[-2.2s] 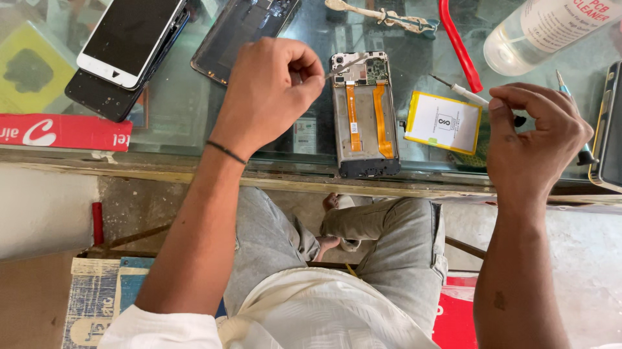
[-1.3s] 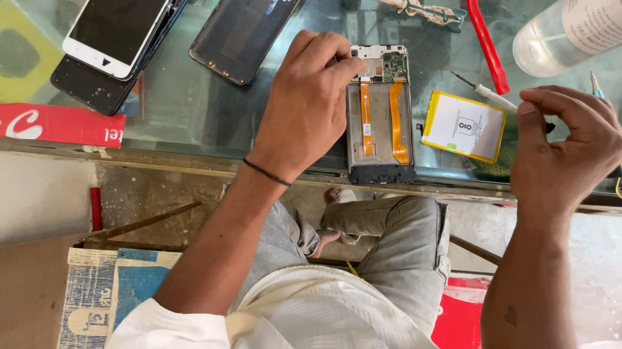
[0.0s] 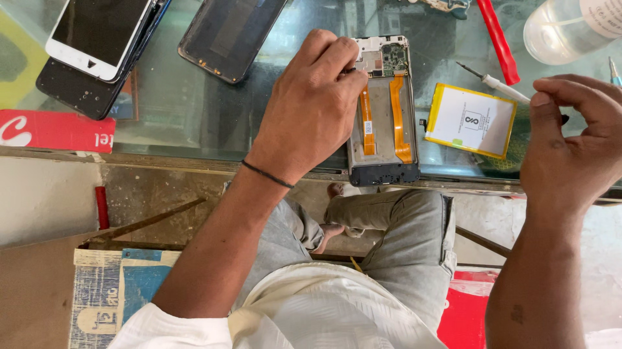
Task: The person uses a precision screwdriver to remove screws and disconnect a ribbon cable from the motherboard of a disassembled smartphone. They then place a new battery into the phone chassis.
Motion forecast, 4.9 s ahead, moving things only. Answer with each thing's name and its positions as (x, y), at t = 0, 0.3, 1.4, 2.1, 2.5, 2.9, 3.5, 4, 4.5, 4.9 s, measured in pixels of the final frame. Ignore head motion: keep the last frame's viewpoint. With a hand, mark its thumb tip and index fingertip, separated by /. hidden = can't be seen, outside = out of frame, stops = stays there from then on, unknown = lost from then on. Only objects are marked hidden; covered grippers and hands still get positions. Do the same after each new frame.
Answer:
thin silver metal bracket: hidden hidden (322, 91) (322, 91) (322, 91) (318, 92) (324, 89) (317, 76) (317, 74) (322, 73)
left hand: (356, 85)/(358, 78) (355, 82)/(353, 81) (307, 74)/(319, 69) (275, 110)/(270, 118) (271, 102)/(268, 116) (300, 99)/(297, 86) (303, 91)/(297, 94) (295, 81)/(290, 87) (299, 79)/(292, 83) (297, 73)/(289, 81)
right hand: (541, 119)/(540, 102) (546, 116)/(541, 98) (558, 114)/(548, 93) (567, 136)/(557, 123) (571, 130)/(566, 115) (568, 135)/(564, 121) (570, 130)/(566, 115) (422, 114)/(415, 83) (424, 108)/(416, 88) (496, 159)/(489, 145)

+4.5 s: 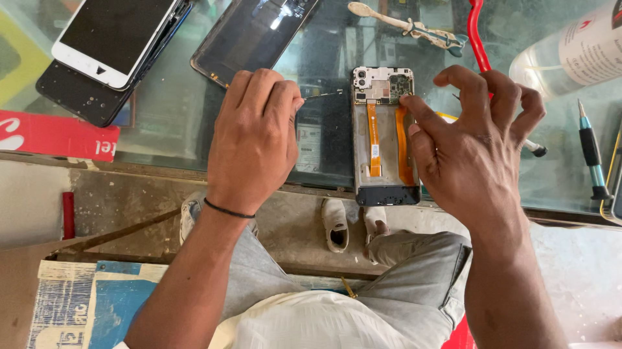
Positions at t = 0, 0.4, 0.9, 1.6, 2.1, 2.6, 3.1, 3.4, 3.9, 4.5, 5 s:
thin silver metal bracket: (321, 95) (328, 95) (400, 91) (403, 101) (393, 107) (381, 107) stops
left hand: (301, 96)/(294, 100) (301, 92)/(292, 99) (379, 88)/(373, 76) (377, 99)/(370, 96) (368, 107)/(367, 100) (374, 101)/(373, 74) (369, 110)/(372, 78) (367, 109)/(372, 79) (363, 112)/(374, 80) (358, 112)/(373, 85) (356, 121)/(376, 85)
right hand: (419, 133)/(412, 113) (484, 186)/(478, 172) (466, 174)/(478, 158) (425, 113)/(437, 88) (426, 116)/(424, 94) (415, 113)/(418, 96) (411, 115)/(411, 99) (409, 114)/(412, 100) (404, 113)/(407, 100) (432, 122)/(417, 105) (419, 116)/(404, 104)

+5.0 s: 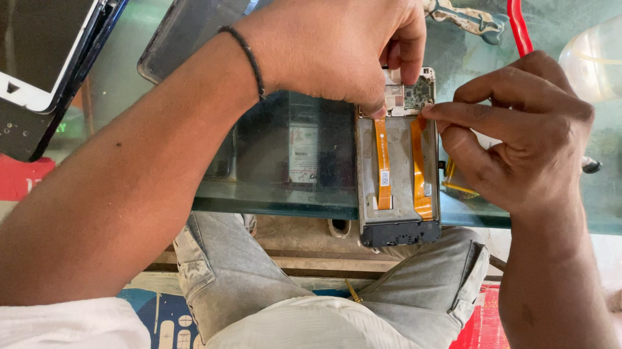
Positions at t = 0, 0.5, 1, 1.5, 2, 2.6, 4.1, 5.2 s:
white precision screwdriver with black cap: (579, 159) (579, 159) (579, 159) (579, 159) (579, 159) (579, 159) (579, 159) (615, 137)
left hand: (370, 124)/(397, 77) (396, 113)/(400, 69) (387, 110)/(396, 70) (373, 115)/(398, 74) (376, 116)/(394, 77) (368, 116)/(394, 100) (366, 108)/(411, 109) (371, 111)/(414, 105)
right hand: (451, 119)/(435, 106) (441, 126)/(433, 107) (439, 124)/(433, 112) (439, 124)/(434, 113) (437, 126)/(436, 113) (454, 133)/(433, 109) outside (601, 145)/(620, 140)

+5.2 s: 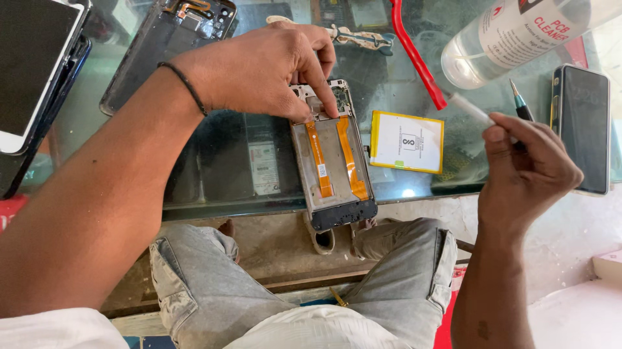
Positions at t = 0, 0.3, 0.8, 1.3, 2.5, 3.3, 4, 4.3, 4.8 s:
white precision screwdriver with black cap: (480, 114) (454, 125) (455, 120) (451, 131) (408, 128) (412, 131) (416, 63) (410, 75) (400, 78)
right hand: (485, 124)/(499, 118) (471, 129)/(481, 127) (474, 131)/(482, 127) (478, 133)/(485, 129) (447, 128)/(443, 123) (454, 134)/(447, 128) (435, 81)/(428, 74) (422, 82)/(417, 75) (421, 85)/(419, 75)

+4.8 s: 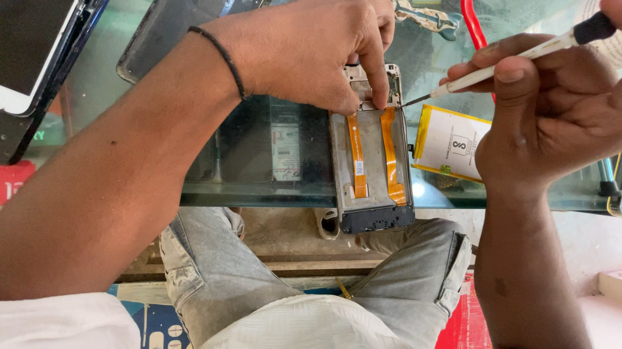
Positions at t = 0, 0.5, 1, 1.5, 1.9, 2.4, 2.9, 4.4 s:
white precision screwdriver with black cap: (496, 70) (489, 73) (489, 77) (490, 78) (491, 81) (488, 81) (499, 83) (495, 84)
right hand: (500, 80)/(497, 68) (511, 73)/(508, 60) (513, 72)/(525, 43) (513, 74)/(528, 45) (512, 76)/(533, 47) (510, 80)/(546, 43) (508, 83)/(550, 49) (495, 83)/(536, 60)

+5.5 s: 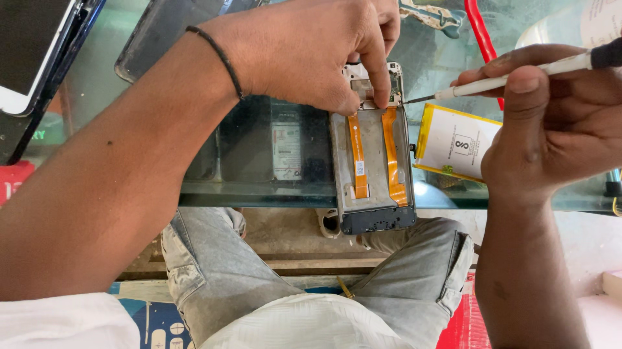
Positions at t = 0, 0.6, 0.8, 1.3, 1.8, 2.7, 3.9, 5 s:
white precision screwdriver with black cap: (503, 80) (502, 82) (501, 82) (494, 61) (491, 54) (502, 55) (488, 43) (483, 52)
left hand: (345, 110)/(384, 104) (343, 106)/(384, 100) (343, 107)/(384, 101) (342, 106)/(382, 103) (345, 102)/(389, 103) (348, 90)/(392, 98) (354, 89)/(399, 93) (352, 89)/(396, 93)
right hand: (492, 78)/(533, 61) (488, 80)/(527, 63) (484, 78)/(525, 64) (469, 73)/(506, 61) (463, 72)/(547, 1) (468, 56)/outside (466, 62)/outside (457, 73)/outside

